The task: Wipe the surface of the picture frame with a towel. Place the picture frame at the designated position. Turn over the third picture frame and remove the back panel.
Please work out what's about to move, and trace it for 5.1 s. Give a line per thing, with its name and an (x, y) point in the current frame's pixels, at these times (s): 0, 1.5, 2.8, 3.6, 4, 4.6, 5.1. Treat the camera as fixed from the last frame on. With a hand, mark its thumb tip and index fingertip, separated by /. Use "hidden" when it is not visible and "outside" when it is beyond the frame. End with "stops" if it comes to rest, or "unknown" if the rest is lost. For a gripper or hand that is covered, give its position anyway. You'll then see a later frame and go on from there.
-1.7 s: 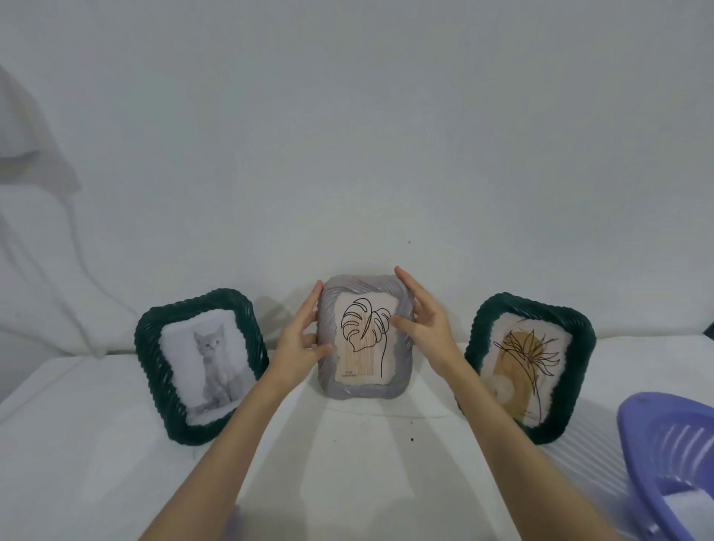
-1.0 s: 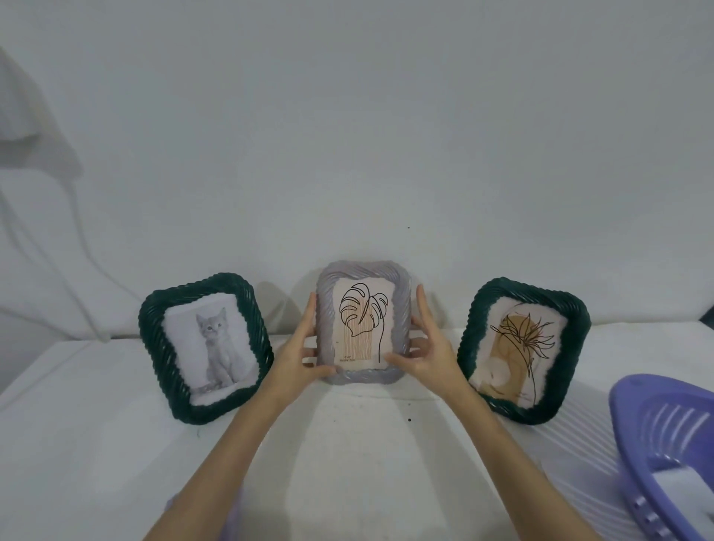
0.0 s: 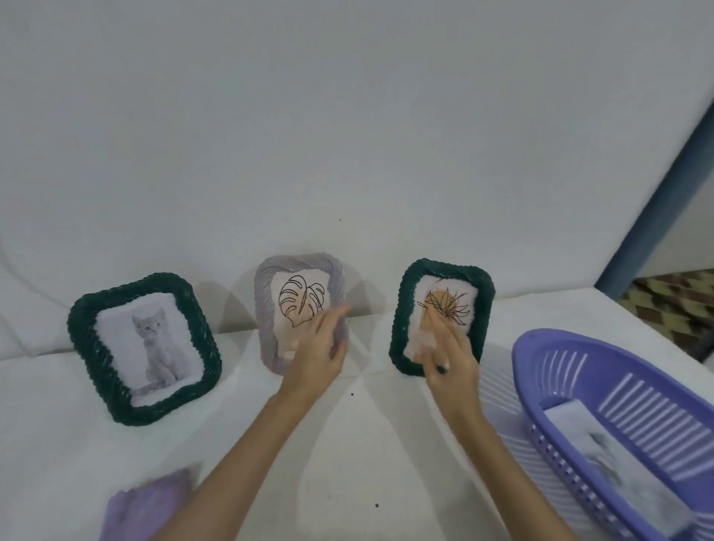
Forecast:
green picture frame: (442, 317) (304, 426) (282, 529) (289, 532) (292, 514) (292, 517) outside
brown cardboard back panel: hidden hidden (285, 519) (292, 520) (294, 504) (294, 497) (287, 528)
tan botanical picture: (442, 315) (313, 420) hidden hidden hidden hidden hidden
left hand: (338, 333)/(347, 301) (278, 442)/(222, 368) (288, 502)/(220, 429) (281, 529)/(243, 445) (289, 486)/(251, 429) (285, 492)/(244, 432) outside
right hand: (424, 346)/(428, 305) (293, 369)/(309, 356) (322, 436)/(306, 408) (334, 441)/(322, 433) (347, 433)/(321, 415) (353, 442)/(327, 415) outside

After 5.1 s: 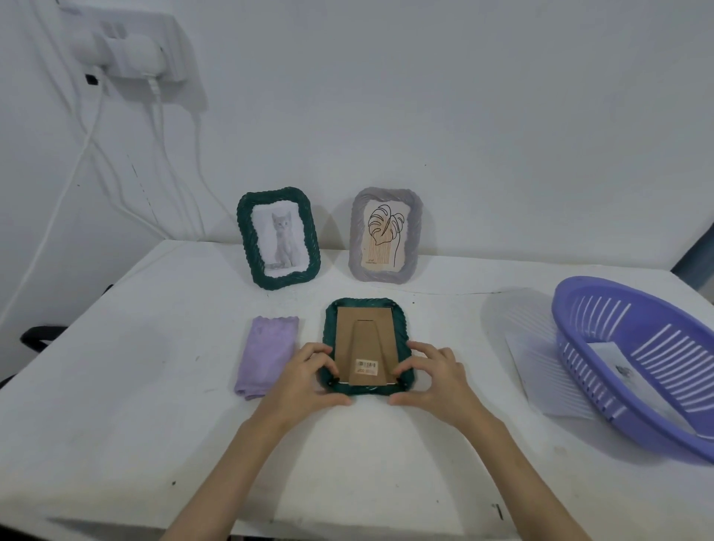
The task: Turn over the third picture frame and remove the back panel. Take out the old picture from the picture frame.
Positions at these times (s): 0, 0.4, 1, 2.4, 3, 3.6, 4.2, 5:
green picture frame: (366, 346) (365, 346) (367, 345) (397, 349) stops
brown cardboard back panel: (366, 346) (366, 345) (367, 344) (323, 342) stops
tan botanical picture: hidden hidden hidden (396, 347) (413, 318) (524, 356) (546, 377) (550, 380)
purple plastic basket: (643, 364) (643, 364) (643, 364) (643, 364) (643, 364) (643, 364) (643, 364) (662, 380)
left hand: (353, 403)/(340, 379) (350, 399)/(340, 382) (361, 353)/(354, 352) (326, 360)/(310, 328) (394, 326)/(382, 288) (510, 363)/(509, 319) (536, 349)/(526, 325) (599, 364)/(567, 305)
right hand: (385, 402)/(393, 380) (391, 402)/(396, 385) (392, 343)/(386, 351) (409, 343)/(423, 342) (444, 312)/(440, 291) (579, 344)/(584, 319) (574, 352)/(595, 333) (651, 397)/(670, 385)

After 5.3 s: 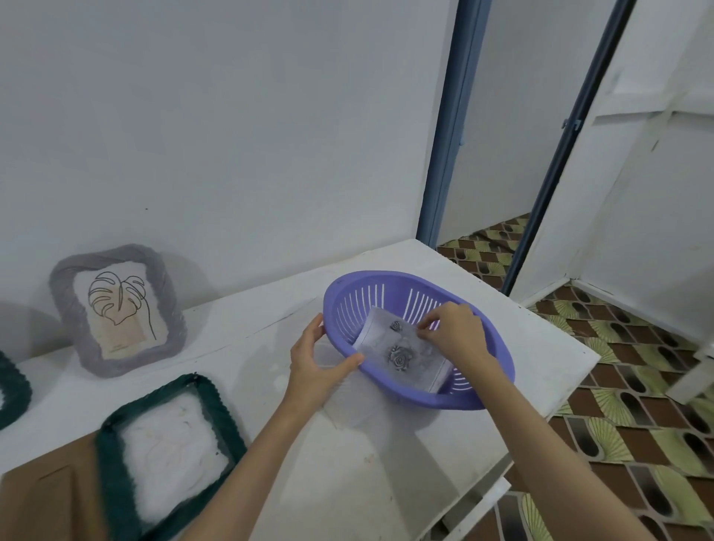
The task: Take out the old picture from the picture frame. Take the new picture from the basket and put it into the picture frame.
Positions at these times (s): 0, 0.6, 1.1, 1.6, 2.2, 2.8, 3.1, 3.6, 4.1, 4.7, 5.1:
green picture frame: (172, 457) (172, 457) (172, 457) (172, 457) (172, 457) (172, 457) (165, 464) (168, 460) (187, 447) (174, 464) (174, 464)
brown cardboard back panel: (52, 498) (52, 498) (52, 498) (52, 498) (52, 498) (52, 498) (54, 505) (55, 507) (38, 496) (169, 413) (179, 437)
grayscale cat picture: (402, 351) (328, 334) (159, 383) (161, 452) (162, 464) (166, 462) (168, 462) (165, 460) (182, 449) (161, 518) (161, 518)
left hand: (365, 359)/(329, 314) (310, 342)/(292, 286) (146, 391)/(133, 363) (135, 496)/(122, 446) (143, 506)/(130, 455) (142, 495)/(115, 450) (92, 500)/(18, 517) (64, 508)/(15, 513) (54, 508)/outside (128, 456)/(115, 412) (147, 486)/(122, 435)
right hand: (419, 326)/(421, 324) (348, 319)/(341, 311) (222, 377)/(205, 361) (215, 447)/(200, 427) (209, 464)/(195, 442) (206, 463)/(200, 437) (215, 450)/(214, 414) (230, 436)/(218, 414) (246, 421)/(230, 404) (192, 422)/(176, 389) (213, 449)/(186, 411)

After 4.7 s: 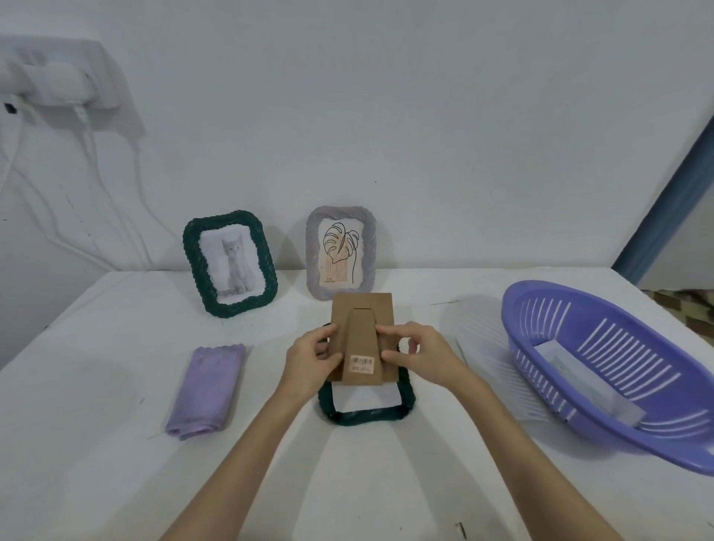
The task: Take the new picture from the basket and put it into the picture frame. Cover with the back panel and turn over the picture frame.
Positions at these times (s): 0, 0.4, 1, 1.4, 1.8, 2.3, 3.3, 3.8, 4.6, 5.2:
green picture frame: (366, 379) (366, 379) (366, 379) (366, 379) (364, 371) (350, 373) (346, 375) (347, 375) (347, 373) (342, 364)
brown cardboard back panel: (363, 338) (361, 359) (362, 366) (362, 370) (362, 370) (349, 372) (347, 374) (347, 374) (347, 374) (343, 365)
left hand: (337, 353)/(333, 321) (341, 381)/(331, 339) (345, 389)/(333, 346) (345, 391)/(332, 357) (341, 371)/(329, 343) (326, 374)/(318, 344) (318, 344)/(317, 327) (317, 342)/(320, 324) (356, 390)/(340, 350) (352, 380)/(336, 342)
right hand: (383, 349)/(376, 321) (387, 378)/(374, 342) (388, 385)/(373, 351) (386, 384)/(371, 355) (395, 359)/(394, 335) (375, 368)/(372, 349) (360, 335)/(359, 322) (361, 334)/(359, 324) (364, 335)/(362, 328) (371, 398)/(369, 379)

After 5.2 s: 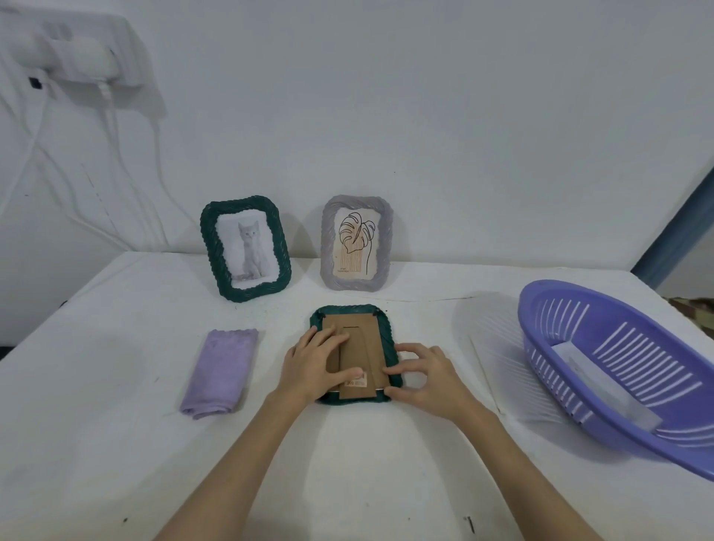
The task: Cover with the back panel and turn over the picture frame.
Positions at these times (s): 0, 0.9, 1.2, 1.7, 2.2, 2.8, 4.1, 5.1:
grayscale cat picture: hidden hidden hidden hidden hidden hidden (356, 349) (329, 350)
folded purple towel: (220, 373) (220, 373) (220, 373) (220, 373) (220, 373) (220, 373) (220, 373) (255, 369)
left hand: (364, 370)/(348, 332) (365, 375)/(348, 330) (352, 358)/(344, 331) (330, 393)/(328, 355) (329, 385)/(327, 357) (321, 348)/(313, 342) (335, 376)/(319, 322) (256, 364)/(263, 337)
right hand: (383, 389)/(381, 370) (381, 378)/(380, 360) (360, 382)/(361, 358) (358, 384)/(360, 361) (360, 384)/(360, 362) (401, 345)/(406, 331) (373, 364)/(374, 316) (354, 346)/(364, 306)

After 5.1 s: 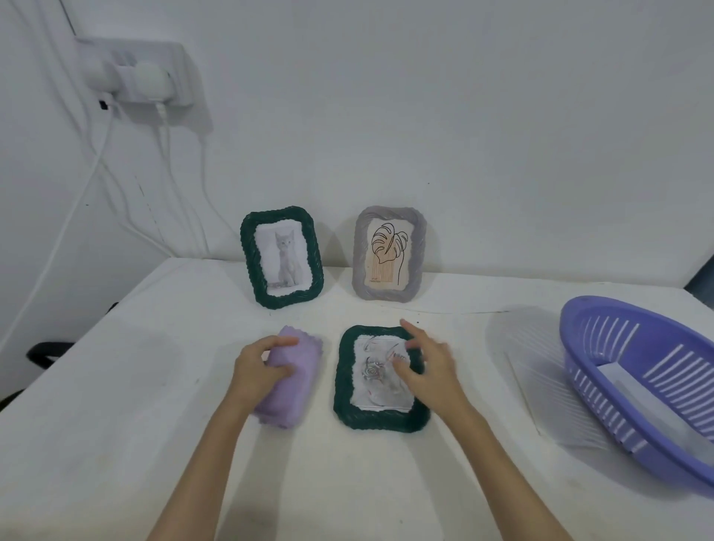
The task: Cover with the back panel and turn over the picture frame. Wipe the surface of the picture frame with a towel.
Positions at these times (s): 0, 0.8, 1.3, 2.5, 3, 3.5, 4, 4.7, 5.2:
folded purple towel: (290, 376) (380, 390) (388, 350) (375, 349) (402, 360) (371, 393) (372, 350) (398, 362) (304, 345)
left hand: (291, 371)/(299, 344) (372, 420)/(344, 339) (367, 433)/(351, 341) (369, 428)/(344, 336) (368, 429)/(344, 338) (366, 428)/(343, 337) (368, 429)/(344, 337) (373, 374)/(337, 322) (297, 347)/(312, 328)
right hand: (387, 357)/(398, 317) (386, 380)/(382, 345) (399, 399)/(395, 368) (379, 382)/(368, 359) (404, 363)/(393, 352) (374, 400)/(357, 396) (370, 356)/(356, 340) (397, 348)/(408, 355) (382, 340)/(387, 326)

